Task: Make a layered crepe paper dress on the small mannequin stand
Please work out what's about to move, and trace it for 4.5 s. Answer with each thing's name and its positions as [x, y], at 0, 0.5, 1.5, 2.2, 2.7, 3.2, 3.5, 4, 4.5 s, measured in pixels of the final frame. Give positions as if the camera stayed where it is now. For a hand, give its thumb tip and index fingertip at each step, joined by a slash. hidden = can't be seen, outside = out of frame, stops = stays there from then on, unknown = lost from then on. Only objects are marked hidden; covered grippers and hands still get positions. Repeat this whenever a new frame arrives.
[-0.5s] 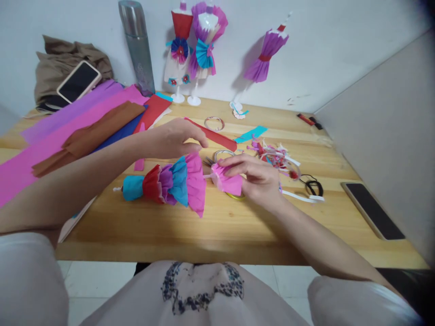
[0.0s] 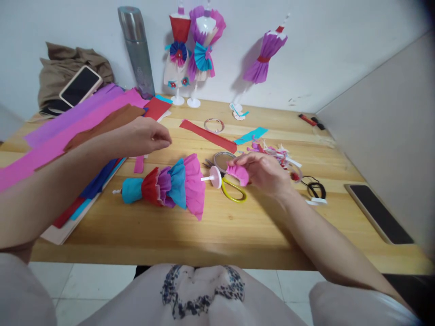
small mannequin with layered teal, red and pink paper dress: [168, 186] [168, 186] [178, 189] [165, 182] [179, 142] [189, 148] [187, 156] stops
pleated pink crepe paper piece: [237, 174] [223, 180] [209, 178] [222, 191] [241, 174] [232, 186] [224, 201] [205, 179] [195, 189]
left hand: [166, 143]/[167, 146] [200, 185]/[205, 191] [188, 183]/[202, 179] [198, 247]/[216, 232] [203, 204]/[209, 184] [197, 175]/[190, 175] [197, 182]/[191, 185] [191, 183]/[185, 192] [180, 178]/[180, 186]
right hand: [256, 163]/[240, 165] [220, 184]/[219, 165] [206, 182]/[209, 183] [217, 188]/[221, 187] [237, 165]/[238, 163] [225, 179]/[222, 173] [222, 193]/[221, 191] [206, 177]/[208, 176] [199, 189]/[201, 188]

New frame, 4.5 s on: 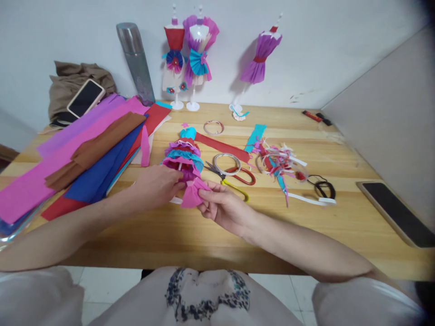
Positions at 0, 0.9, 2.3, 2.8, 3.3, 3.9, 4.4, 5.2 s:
pleated pink crepe paper piece: [194, 193] [191, 187] [173, 156] [173, 158] [176, 160] [177, 156] [182, 155] [181, 153]
left hand: [180, 181]/[180, 190] [191, 189]/[183, 194] [183, 166]/[186, 167] [184, 169]/[185, 169] [188, 164]/[187, 161] [190, 163]/[189, 159] stops
right hand: [197, 192]/[200, 192] [203, 168]/[206, 162] [192, 156]/[191, 153] [195, 171]/[194, 174] [203, 170]/[204, 173] [206, 172]/[208, 174] [196, 160]/[199, 158] [194, 150]/[201, 160]

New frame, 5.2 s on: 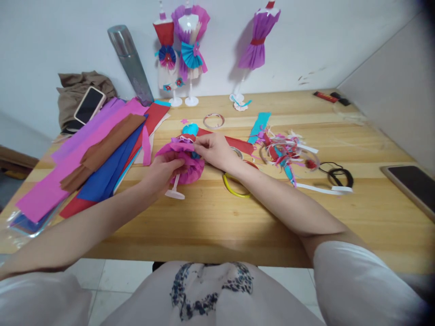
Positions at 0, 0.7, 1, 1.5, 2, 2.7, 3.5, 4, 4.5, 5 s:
left hand: [189, 160]/[188, 153] [184, 162]/[188, 157] [184, 164]/[187, 159] [183, 160]/[185, 155] [183, 166]/[188, 158] [185, 157]/[187, 151] [183, 159]/[181, 156] [185, 159]/[186, 155] [197, 162]/[194, 156] [199, 165]/[196, 156]
right hand: [191, 146]/[199, 155] [193, 152]/[190, 155] [193, 151]/[191, 155] [192, 150]/[191, 155] [192, 146]/[191, 152] [191, 148]/[190, 153] [190, 160]/[184, 162] [205, 152]/[193, 155] [203, 154]/[190, 157] [199, 161]/[199, 160]

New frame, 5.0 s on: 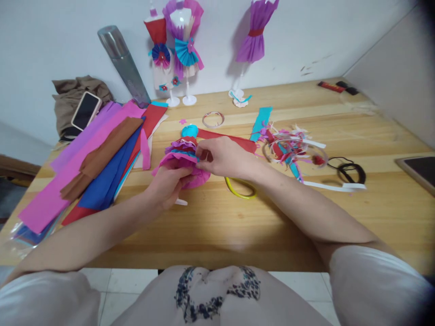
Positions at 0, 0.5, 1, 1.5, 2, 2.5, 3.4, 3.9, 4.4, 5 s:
right hand: [199, 163]/[199, 162] [205, 156]/[204, 159] [203, 155]/[207, 158] [202, 157]/[204, 160] [205, 151]/[198, 156] [203, 158]/[193, 162] [210, 161]/[202, 168] [211, 161]/[204, 167] [204, 157]/[196, 162] [201, 158]/[195, 165]

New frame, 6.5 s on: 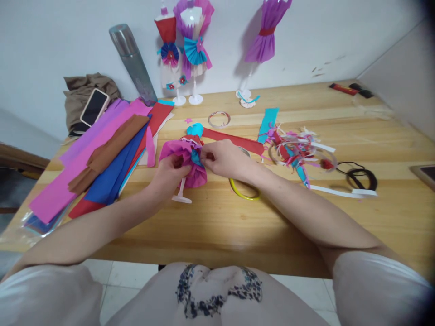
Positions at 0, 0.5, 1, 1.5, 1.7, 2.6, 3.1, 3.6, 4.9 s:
left hand: [197, 167]/[195, 159] [195, 167]/[192, 161] [197, 165]/[197, 159] [193, 166]/[195, 161] [192, 166]/[196, 166] [200, 163]/[199, 166] [198, 161]/[197, 164] [195, 161]/[197, 161] [194, 158]/[197, 159]
right hand: [205, 160]/[203, 165] [204, 161]/[201, 163] [198, 161]/[200, 163] [196, 153]/[195, 157] [198, 149]/[198, 154] [198, 151]/[201, 157] stops

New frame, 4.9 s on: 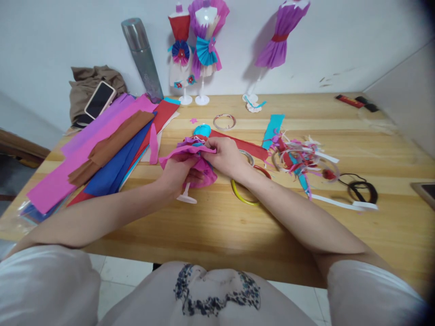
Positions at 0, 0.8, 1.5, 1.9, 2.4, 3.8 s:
left hand: [198, 158]/[202, 160] [200, 158]/[202, 161] [202, 164]/[203, 163] [201, 164]/[203, 161] [203, 163]/[202, 160] [196, 168]/[197, 167]
right hand: [202, 151]/[207, 157] [207, 159]/[207, 162] [207, 153]/[214, 157] [207, 154]/[213, 158] [206, 159]/[210, 161] [206, 157]/[211, 161]

